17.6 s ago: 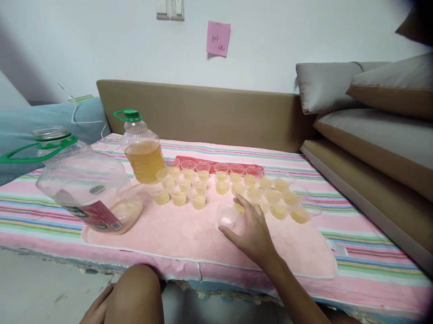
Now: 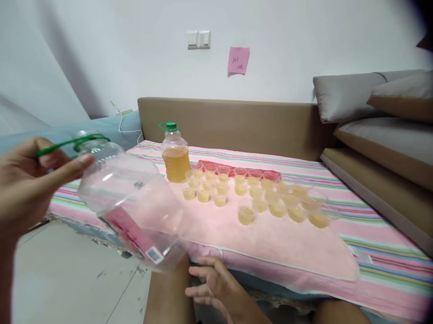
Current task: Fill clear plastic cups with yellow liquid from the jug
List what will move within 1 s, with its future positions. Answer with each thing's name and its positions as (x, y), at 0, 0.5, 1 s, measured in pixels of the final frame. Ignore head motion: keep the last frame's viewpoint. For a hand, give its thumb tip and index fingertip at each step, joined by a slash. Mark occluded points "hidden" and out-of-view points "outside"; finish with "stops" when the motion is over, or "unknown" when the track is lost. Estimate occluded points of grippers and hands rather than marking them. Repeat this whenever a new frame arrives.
large clear jug with red label and green handle: (192, 196) (132, 172) (154, 170)
right hand: (211, 275)/(197, 264) (212, 272)/(206, 277) (216, 271)/(208, 278)

